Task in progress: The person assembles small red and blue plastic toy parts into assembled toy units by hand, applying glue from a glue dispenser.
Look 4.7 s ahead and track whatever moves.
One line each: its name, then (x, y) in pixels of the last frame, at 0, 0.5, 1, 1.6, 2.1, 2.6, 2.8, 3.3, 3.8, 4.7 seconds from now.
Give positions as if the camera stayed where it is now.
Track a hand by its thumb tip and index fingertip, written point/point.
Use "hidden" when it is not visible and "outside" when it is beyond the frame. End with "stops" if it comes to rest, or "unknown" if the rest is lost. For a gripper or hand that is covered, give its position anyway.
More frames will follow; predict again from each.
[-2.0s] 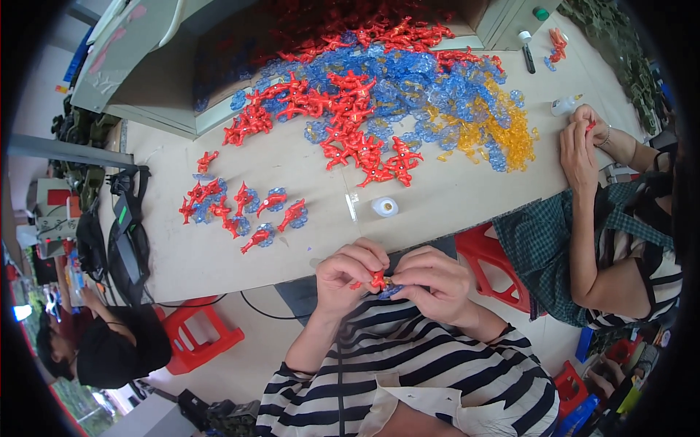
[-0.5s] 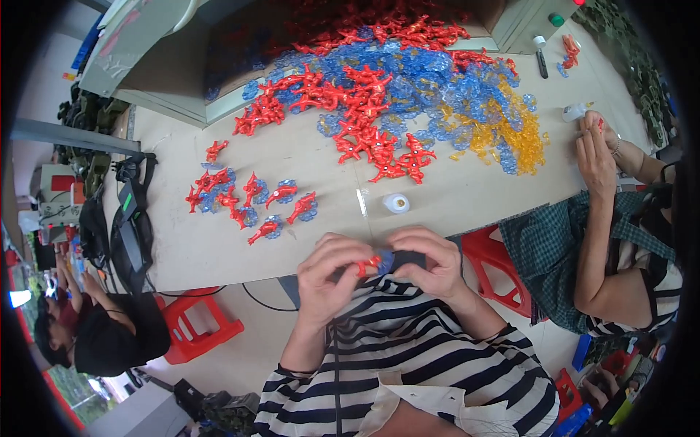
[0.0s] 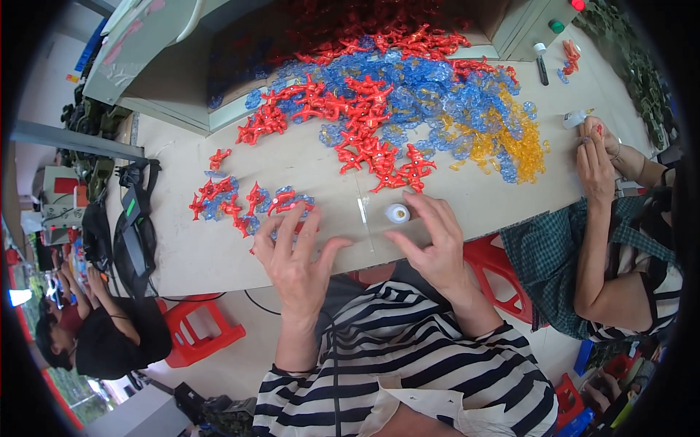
white glue bottle with yellow nozzle: (397, 213) (446, 228) (442, 262) (431, 270) (440, 265) (395, 217) stops
red toy figure on blue base: (331, 256) (293, 239) stops
red toy figure: (388, 181) (387, 193) (375, 248) (366, 255) (372, 252) (365, 251) (362, 259) (374, 268) (378, 271) (387, 273)
translucent blue toy base: hidden hidden hidden hidden hidden hidden hidden (464, 176) (432, 215) (410, 277)
left hand: (329, 236)/(314, 214) (384, 209)/(388, 190) (372, 257)/(374, 236) (372, 257)/(365, 239) (376, 259)/(373, 241) (369, 264)/(359, 247) (369, 270)/(356, 256) (379, 283)/(382, 255) (379, 281)/(385, 255) (388, 277)/(389, 264)
right hand: (398, 228)/(409, 199) (431, 238)/(442, 216) (425, 269)/(435, 240) (422, 276)/(427, 248) (427, 273)/(434, 244) (392, 228)/(393, 203) (431, 207)/(432, 186) (464, 186)/(470, 164) (438, 226)/(431, 202) (410, 280)/(411, 268)

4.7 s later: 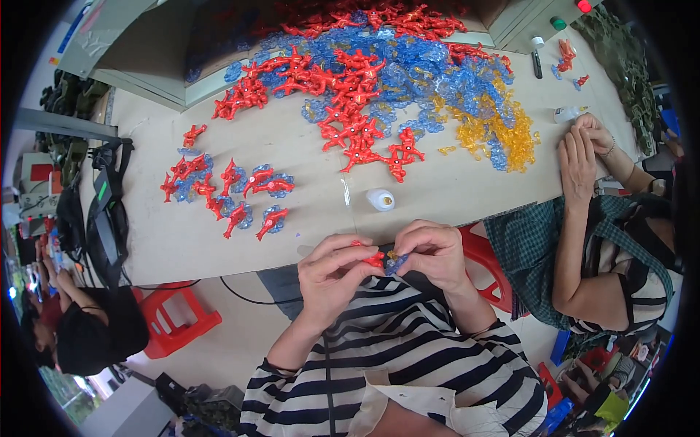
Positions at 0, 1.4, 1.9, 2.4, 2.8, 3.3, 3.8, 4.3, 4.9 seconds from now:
white glue bottle with yellow nozzle: (381, 199) (381, 199) (381, 199) (381, 199) (381, 199) (381, 199) (381, 199) (402, 210) (429, 248)
red toy figure: (373, 259) (372, 266) (372, 272) (372, 279) (374, 285) (370, 279) (262, 183) (272, 182) (272, 182)
translucent blue toy base: (396, 263) (392, 273) (388, 280) (383, 289) (386, 290) (383, 283) (330, 233) (279, 184) (279, 184)
red toy figure: hidden (362, 157) (362, 157) (362, 157) (362, 157) (362, 157) (362, 157) (354, 176) (344, 239)
red toy figure on blue base: (275, 186) (275, 186) (275, 186) (275, 186) (275, 186) (275, 186) (240, 172) stops
left hand: (373, 263)/(375, 249) (372, 272)/(365, 267) (372, 280)/(365, 267) (369, 284)/(365, 275) (369, 282)/(371, 280) (362, 277)/(368, 270) (272, 194)/(279, 175) (355, 188)/(351, 174) (342, 235)/(335, 220)
right hand: (396, 267)/(397, 253) (393, 275)/(395, 264) (386, 288)/(391, 271) (377, 299)/(387, 277) (381, 294)/(389, 277) (378, 286)/(383, 266) (387, 232)/(400, 192) (392, 219)/(398, 197) (407, 259)/(417, 227)

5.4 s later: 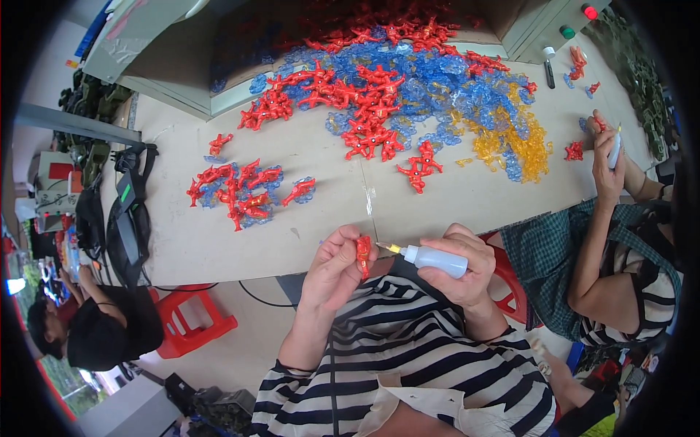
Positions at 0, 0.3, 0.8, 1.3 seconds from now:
white glue bottle with yellow nozzle: (435, 260) (438, 263) (433, 270) (420, 220)
right hand: (418, 270)/(425, 240) (420, 273)/(428, 243) (418, 281)/(421, 251) (415, 227)/(418, 201)

